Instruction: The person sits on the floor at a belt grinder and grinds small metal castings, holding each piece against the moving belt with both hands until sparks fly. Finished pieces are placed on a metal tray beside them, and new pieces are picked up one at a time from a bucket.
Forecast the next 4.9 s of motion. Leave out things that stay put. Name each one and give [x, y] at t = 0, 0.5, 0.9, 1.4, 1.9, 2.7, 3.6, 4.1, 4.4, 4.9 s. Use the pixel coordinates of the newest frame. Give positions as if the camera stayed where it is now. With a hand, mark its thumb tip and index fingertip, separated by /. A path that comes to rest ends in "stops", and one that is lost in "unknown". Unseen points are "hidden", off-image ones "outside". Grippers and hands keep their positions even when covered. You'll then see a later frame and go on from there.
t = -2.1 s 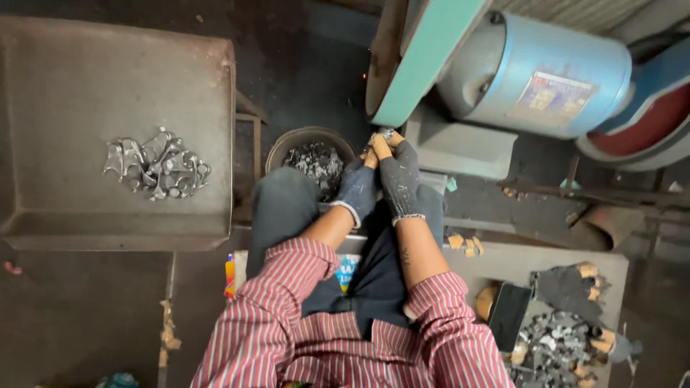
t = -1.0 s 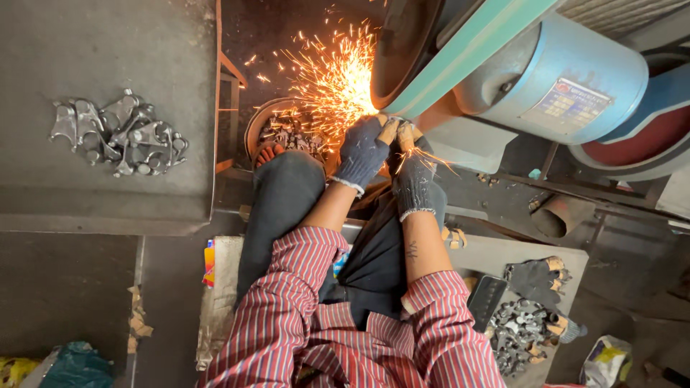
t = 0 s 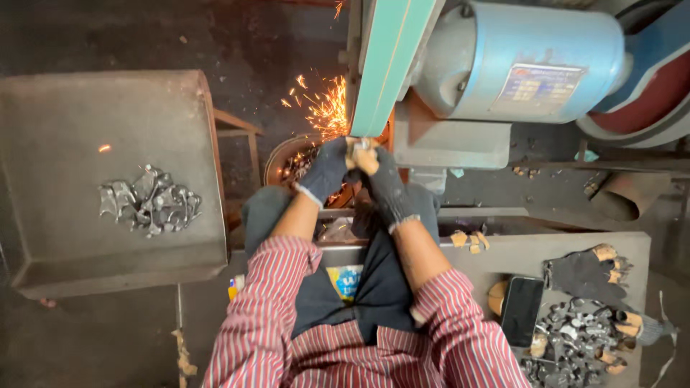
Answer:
small forked metal casting: [363, 147] [369, 186] [365, 214] [360, 147] [363, 174] [386, 140] hidden hidden hidden hidden
small forked metal casting: hidden hidden hidden hidden hidden hidden hidden [366, 191] [358, 147] [366, 136]
left hand: [367, 160]/[370, 147] [359, 209]/[367, 169] [379, 236]/[375, 195] [366, 164]/[370, 159] [369, 198]/[370, 163] [384, 156]/[379, 152] [166, 141]/[160, 128] [356, 206]/[347, 188] [356, 162]/[353, 155] [357, 150]/[362, 150]
right hand: [358, 155]/[351, 151] [353, 211]/[372, 153] [366, 224]/[351, 209] [350, 165]/[351, 153] [360, 182]/[358, 163] [397, 144]/[389, 147] [308, 224]/[310, 196] [385, 179]/[372, 175] [368, 149]/[349, 153] [372, 144]/[366, 144]

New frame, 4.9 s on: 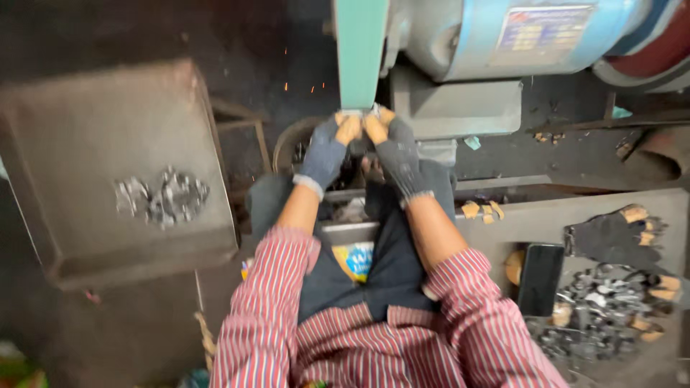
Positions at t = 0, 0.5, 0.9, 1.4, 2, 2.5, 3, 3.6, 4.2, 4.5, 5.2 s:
small forked metal casting: [361, 112] [373, 113] [388, 109] [362, 114] [367, 113] [360, 118] [368, 115] [369, 111] [376, 112] [363, 152] [363, 144]
left hand: [352, 127]/[358, 127] [369, 122]/[371, 120] [384, 118]/[391, 112] [355, 140]/[357, 130] [365, 127]/[363, 121] [360, 124]/[353, 118] [359, 133]/[372, 128] [363, 115]/[364, 114] [373, 120]/[377, 116] [366, 174]/[361, 136] [362, 138]/[369, 125]
right hand: [367, 120]/[362, 120] [379, 117]/[368, 118] [397, 111]/[392, 108] [362, 124]/[360, 116] [365, 117]/[369, 126] [369, 111]/[353, 115] [361, 121]/[359, 119] [377, 115]/[372, 114] [385, 132]/[385, 118] [359, 167]/[368, 155] [355, 141]/[355, 138]

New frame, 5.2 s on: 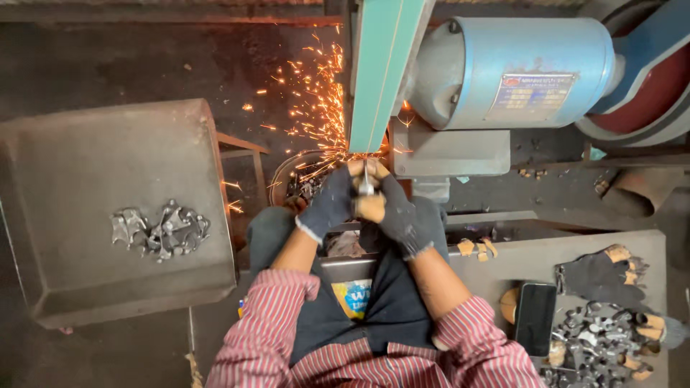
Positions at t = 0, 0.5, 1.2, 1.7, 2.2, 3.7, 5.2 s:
small forked metal casting: [365, 181] [365, 195] [361, 165] [359, 172] [355, 154] hidden hidden
small forked metal casting: hidden hidden hidden hidden hidden [226, 200] [380, 148]
left hand: [365, 175]/[371, 163] [368, 214]/[360, 175] [363, 163]/[371, 163] [359, 189]/[358, 169] [349, 164]/[350, 158] [211, 206]/[197, 191] [374, 154]/[373, 149]
right hand: [358, 179]/[358, 175] [360, 214]/[365, 189] [350, 173]/[351, 177] [355, 180]/[351, 167] [361, 163]/[358, 163] [314, 241]/[315, 217] [384, 150]/[375, 152]

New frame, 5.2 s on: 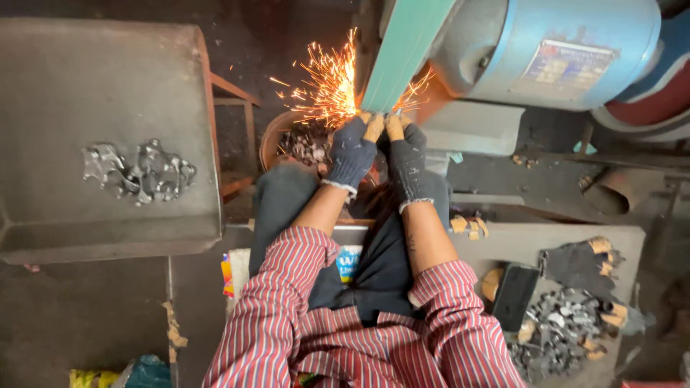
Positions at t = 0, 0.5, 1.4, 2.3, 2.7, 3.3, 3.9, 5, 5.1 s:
small forked metal casting: [386, 114] [378, 137] [370, 114] [378, 112] [397, 116] [367, 151] [367, 131] [396, 160] [384, 158]
left hand: [378, 119]/[378, 114] [370, 157]/[372, 141] [369, 122]/[359, 113] [376, 115]/[370, 117] [397, 120]/[393, 119] [374, 178]/[366, 145] [367, 150]/[374, 132] [379, 179]/[388, 150] [379, 180]/[382, 146]
right hand: [390, 117]/[379, 118] [378, 143]/[389, 122] [380, 111]/[366, 108] [389, 115]/[379, 116] [410, 117]/[398, 112] [361, 164]/[370, 154] [363, 148]/[363, 135] [373, 189]/[381, 165] [373, 173]/[369, 164]

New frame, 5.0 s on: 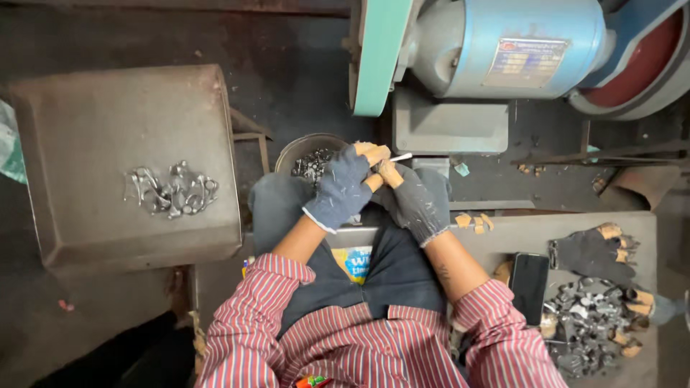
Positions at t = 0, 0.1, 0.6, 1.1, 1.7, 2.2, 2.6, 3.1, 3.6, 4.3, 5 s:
small forked metal casting: [392, 161] [382, 161] [375, 186] [370, 137] [368, 140] [361, 128] [393, 129] [387, 132] hidden hidden hidden
small forked metal casting: hidden hidden hidden hidden hidden hidden hidden hidden [235, 152] [369, 122] [375, 123]
left hand: [379, 179]/[384, 152] [379, 180]/[378, 149] [391, 213]/[383, 162] [364, 121]/[376, 129] [376, 153]/[379, 139] [355, 141]/[358, 135] [388, 147]/[382, 139] [333, 153]/[330, 140] [239, 162]/[203, 147] [372, 131]/[365, 130] [371, 127]/[371, 128]
right hand: [375, 190]/[381, 167] [374, 175]/[370, 170] [377, 190]/[367, 199] [360, 146]/[349, 137] [364, 150]/[358, 138] [365, 140]/[362, 144] [401, 136]/[393, 137] [401, 126]/[398, 130] [315, 196]/[316, 174] [374, 116]/[361, 118] [383, 126]/[376, 126]

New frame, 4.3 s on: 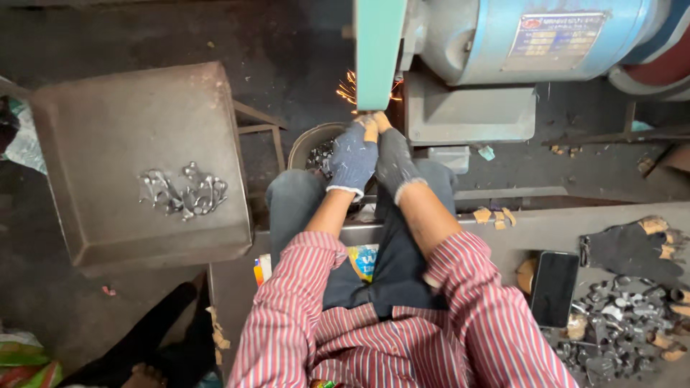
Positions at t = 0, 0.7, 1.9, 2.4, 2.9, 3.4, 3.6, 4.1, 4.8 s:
small forked metal casting: [368, 115] [375, 115] [378, 118] [379, 123] [371, 117] [389, 116] [393, 117] [373, 154] [373, 140]
left hand: [370, 124]/[365, 123] [370, 120]/[371, 120] [377, 132]/[374, 127] [367, 138]/[374, 136] [360, 123]/[364, 121] [382, 120]/[382, 119] [389, 123]/[386, 123] [379, 171]/[373, 144] [371, 139]/[380, 140]
right hand: [372, 109]/[358, 111] [382, 119]/[376, 118] [378, 122]/[375, 126] [370, 128]/[369, 131] [378, 123]/[374, 125] [397, 118]/[389, 118] [401, 121]/[392, 121] [367, 167]/[378, 159] [366, 153]/[366, 138]

